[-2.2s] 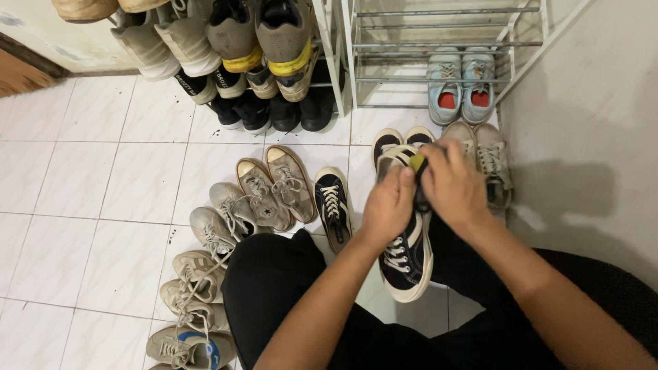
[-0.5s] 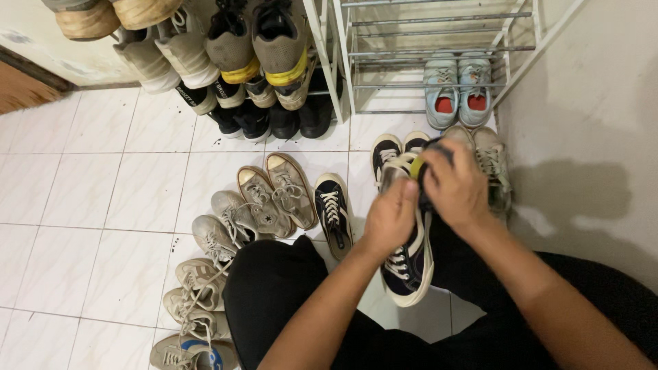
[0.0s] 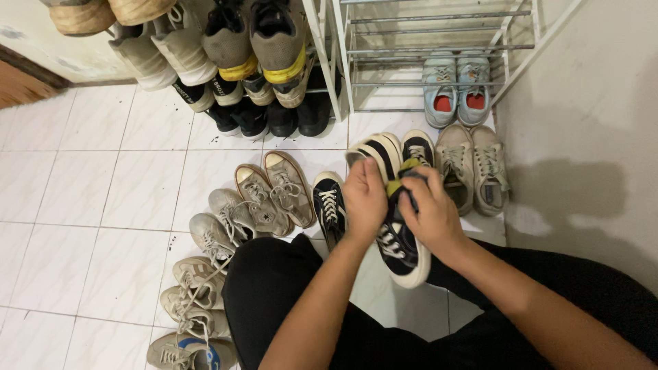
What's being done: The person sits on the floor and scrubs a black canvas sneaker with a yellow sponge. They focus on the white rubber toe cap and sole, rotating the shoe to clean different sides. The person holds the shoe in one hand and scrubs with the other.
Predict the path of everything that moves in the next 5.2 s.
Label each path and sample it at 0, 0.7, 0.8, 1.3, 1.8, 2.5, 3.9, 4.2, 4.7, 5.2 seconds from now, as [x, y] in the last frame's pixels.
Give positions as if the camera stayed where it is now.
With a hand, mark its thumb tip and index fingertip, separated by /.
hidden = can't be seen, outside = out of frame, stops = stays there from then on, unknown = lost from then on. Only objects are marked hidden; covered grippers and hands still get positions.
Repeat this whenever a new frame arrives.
black and white canvas sneaker: [392, 211] [406, 223] [405, 215] [409, 216] [404, 214] [411, 225] [397, 222] [401, 231] [383, 212] [396, 225]
yellow and dark gray sponge cloth: [405, 182] [425, 175] [413, 180] [416, 186] [411, 192] [421, 163] [405, 190] [421, 164] [392, 206] [415, 180]
left hand: [372, 159]/[380, 175] [401, 176]/[407, 187] [382, 170]/[394, 184] [385, 175]/[402, 178] [373, 153]/[385, 175] [409, 170]/[412, 182] [378, 166]/[387, 178] [407, 181]/[408, 189] [365, 157]/[373, 171] [399, 178]/[399, 187]
right hand: [403, 197]/[407, 181] [423, 177]/[421, 162] [413, 188]/[411, 172] [411, 191]/[417, 173] [404, 200]/[411, 186] [416, 164]/[424, 152] [402, 196]/[403, 181] [423, 165]/[424, 151] [393, 209]/[393, 197] [414, 171]/[419, 155]

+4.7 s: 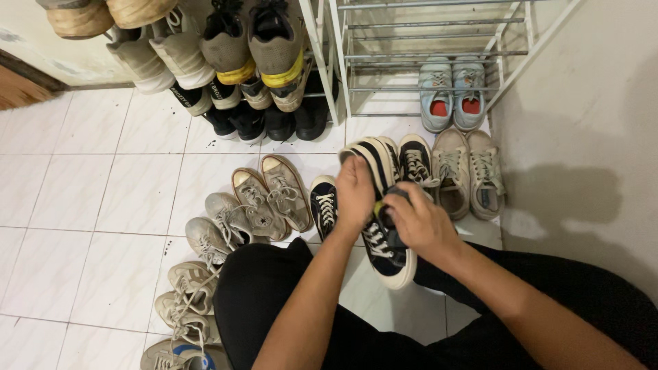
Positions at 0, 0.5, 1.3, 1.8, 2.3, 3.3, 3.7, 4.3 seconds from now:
black and white canvas sneaker: [380, 213] [393, 225] [401, 232] [381, 209] [403, 225] [403, 220] [400, 219] [397, 210]
yellow and dark gray sponge cloth: [389, 207] [412, 181] [413, 183] [393, 205] [412, 179] [413, 184] [404, 186] [405, 192]
left hand: [361, 158]/[370, 172] [396, 179]/[396, 187] [394, 178]/[399, 191] [357, 153]/[364, 173] [401, 174]/[403, 184] [395, 172]/[399, 187] [386, 168]/[393, 181] [368, 162]/[379, 179]
right hand: [390, 210]/[390, 198] [411, 171]/[416, 155] [410, 177]/[417, 157] [392, 208]/[395, 191] [413, 175]/[415, 162] [413, 183]/[414, 168] [403, 184]/[407, 170] [402, 191]/[404, 178]

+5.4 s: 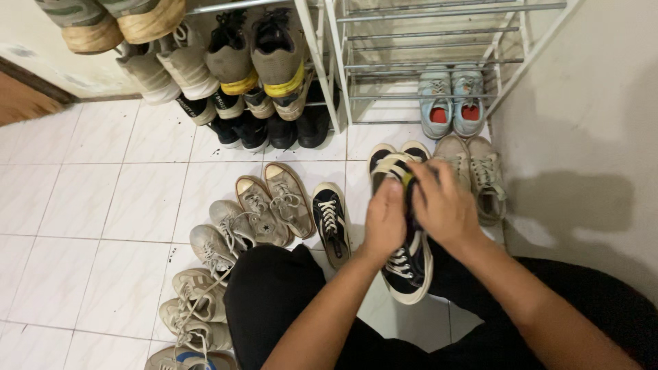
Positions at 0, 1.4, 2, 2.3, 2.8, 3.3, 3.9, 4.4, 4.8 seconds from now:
black and white canvas sneaker: [404, 229] [410, 232] [400, 223] [401, 230] [379, 210] [401, 221] [376, 201] [394, 202] [388, 200]
yellow and dark gray sponge cloth: [410, 184] [418, 176] [414, 187] [419, 175] [394, 216] [424, 186] [420, 230] [437, 190] [435, 189]
left hand: [395, 184]/[404, 194] [401, 183]/[409, 196] [402, 176]/[404, 190] [402, 180]/[406, 191] [373, 160]/[378, 177] [408, 180]/[411, 190] [362, 159]/[373, 174] [421, 197]/[416, 186] [436, 214]/[423, 193]
right hand: [415, 188]/[412, 162] [415, 176]/[424, 154] [415, 183]/[417, 163] [418, 173]/[424, 151] [394, 213]/[396, 195] [423, 182]/[431, 163] [389, 267]/[383, 247] [419, 198]/[436, 157] [427, 204]/[435, 164]

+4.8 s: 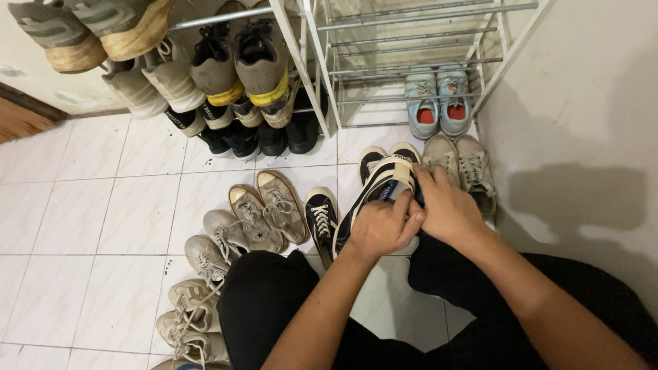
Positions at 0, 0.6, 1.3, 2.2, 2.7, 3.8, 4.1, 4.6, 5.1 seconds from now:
black and white canvas sneaker: [374, 202] [397, 196] [396, 206] [379, 210] [394, 215] [386, 221] [377, 221] [375, 228] [375, 220]
yellow and dark gray sponge cloth: [419, 189] [438, 168] [413, 169] [405, 183] [416, 191] [407, 192] [416, 192] [403, 198] [422, 205]
left hand: [421, 214]/[408, 194] [419, 216]/[411, 191] [398, 207]/[389, 165] [371, 180]/[368, 168] [408, 209]/[396, 189] [382, 183]/[379, 174] [405, 209]/[393, 187] [376, 180]/[375, 177] [410, 217]/[399, 192]
right hand: [413, 204]/[418, 165] [419, 197]/[403, 161] [406, 199]/[407, 171] [389, 208]/[390, 184] [408, 178]/[405, 169] [407, 188]/[409, 172] [409, 180]/[400, 171] [393, 216]/[389, 205] [411, 180]/[401, 177]

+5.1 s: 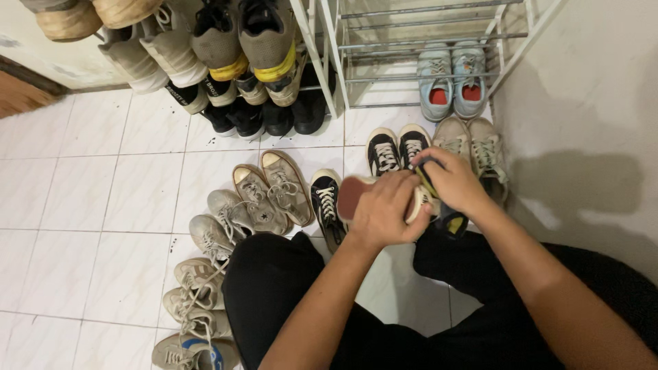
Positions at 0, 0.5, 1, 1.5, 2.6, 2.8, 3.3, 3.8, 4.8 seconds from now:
black and white canvas sneaker: [389, 203] [402, 191] [399, 210] [391, 194] [392, 193] [399, 198] [404, 197] [392, 190] [389, 200]
yellow and dark gray sponge cloth: [437, 189] [427, 179] [424, 165] [445, 192] [419, 181] [407, 178] [444, 187] [438, 193] [449, 204]
left hand: [426, 202]/[415, 175] [406, 168]/[404, 156] [395, 159]/[394, 157] [436, 202]/[427, 174] [372, 142]/[377, 143] [375, 141]/[381, 143] [409, 172]/[403, 164] [403, 171]/[396, 156] [422, 197]/[419, 177]
right hand: [426, 164]/[416, 160] [428, 180]/[425, 164] [406, 192]/[408, 182] [430, 156]/[422, 152] [398, 197]/[391, 191] [396, 181]/[399, 172] [417, 160]/[423, 154] [413, 166]/[415, 162] [421, 164]/[419, 160]

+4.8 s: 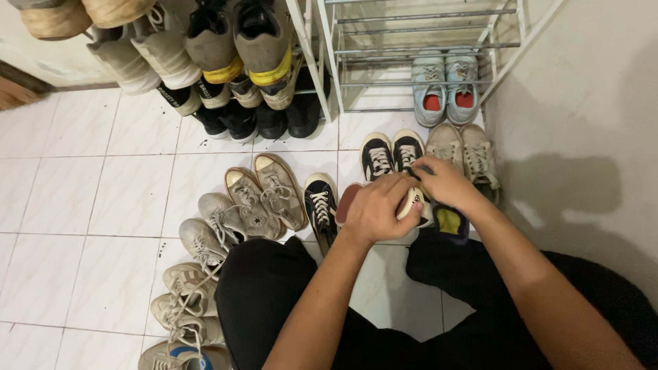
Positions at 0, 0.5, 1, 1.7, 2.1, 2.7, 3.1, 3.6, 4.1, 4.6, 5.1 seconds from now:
black and white canvas sneaker: [385, 206] [391, 195] [388, 212] [382, 204] [389, 197] [394, 206] [391, 203] [384, 202] [396, 209] [401, 204] [384, 213]
yellow and dark gray sponge cloth: [442, 210] [415, 200] [402, 185] [438, 213] [413, 196] [418, 182] [441, 213] [402, 194] [441, 210] [439, 211] [400, 186]
left hand: [417, 203]/[415, 183] [398, 184]/[392, 170] [383, 164]/[381, 161] [413, 203]/[408, 179] [394, 173]/[387, 163] [396, 173]/[391, 162] [416, 200]/[410, 179] [379, 166]/[376, 162] [419, 205]/[411, 184] [408, 198]/[404, 178] [375, 165]/[375, 164]
right hand: [415, 170]/[413, 166] [408, 180]/[413, 172] [404, 182]/[407, 174] [412, 169]/[407, 164] [404, 178]/[413, 169] [410, 168]/[418, 160] [412, 169]/[413, 168] [395, 196]/[408, 189] [418, 181]/[419, 177] [414, 173]/[413, 169] [392, 201]/[404, 197]

